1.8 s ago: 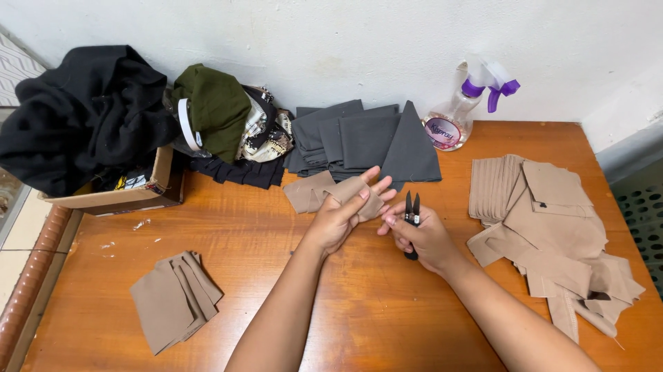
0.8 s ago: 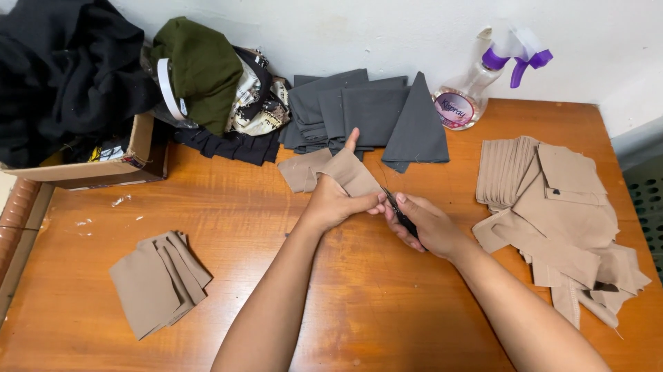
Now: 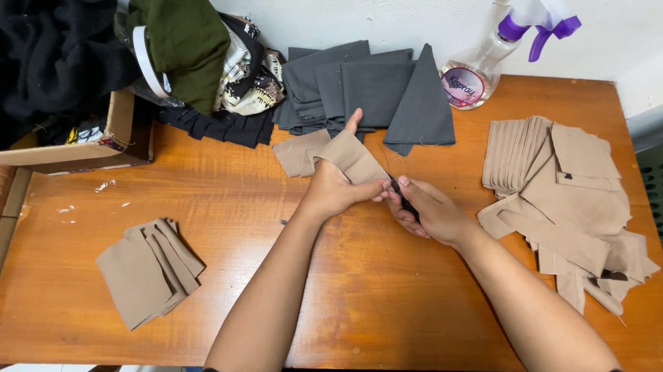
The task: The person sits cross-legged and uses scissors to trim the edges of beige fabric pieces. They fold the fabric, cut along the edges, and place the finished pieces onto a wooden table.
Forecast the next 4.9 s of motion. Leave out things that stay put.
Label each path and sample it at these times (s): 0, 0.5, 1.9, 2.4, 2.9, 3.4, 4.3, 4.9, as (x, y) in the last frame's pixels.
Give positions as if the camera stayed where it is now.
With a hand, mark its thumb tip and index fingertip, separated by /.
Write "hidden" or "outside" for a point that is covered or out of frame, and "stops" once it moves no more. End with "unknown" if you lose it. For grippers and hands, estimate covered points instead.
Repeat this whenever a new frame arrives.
left hand: (386, 189)/(356, 109) (388, 190)/(358, 110) (387, 193)/(360, 112) (387, 193)/(361, 113) (374, 183)/(354, 110) (381, 189)/(358, 114) stops

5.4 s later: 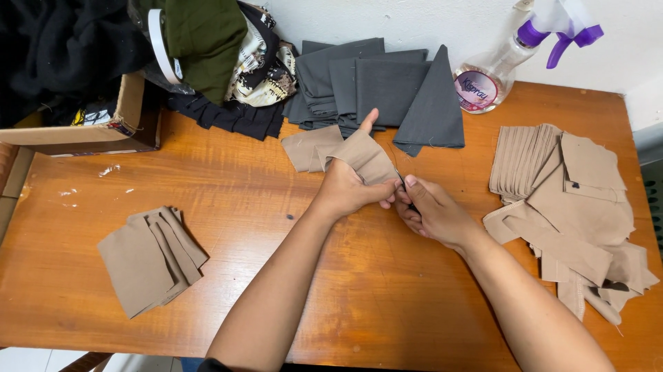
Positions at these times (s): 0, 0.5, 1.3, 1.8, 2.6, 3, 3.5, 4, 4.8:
left hand: (396, 190)/(374, 112) (401, 195)/(384, 115) (405, 199)/(385, 112) (407, 204)/(387, 116) (406, 203)/(387, 116) (406, 204)/(387, 117) (405, 204)/(384, 116) (406, 203)/(384, 114) (407, 210)/(390, 122)

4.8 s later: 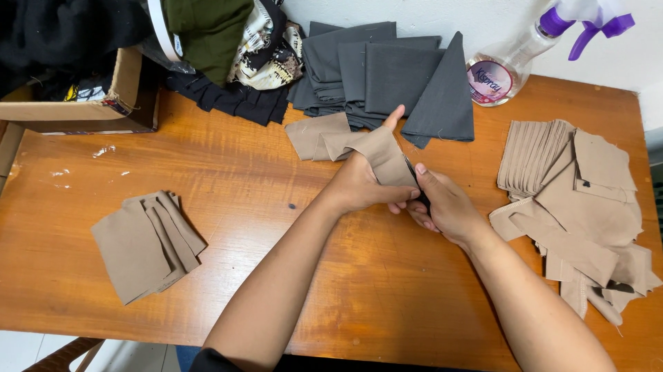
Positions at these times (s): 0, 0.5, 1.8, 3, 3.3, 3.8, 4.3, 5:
left hand: (415, 204)/(401, 111) (416, 205)/(402, 109) (409, 175)/(401, 111) (407, 180)/(409, 126) stops

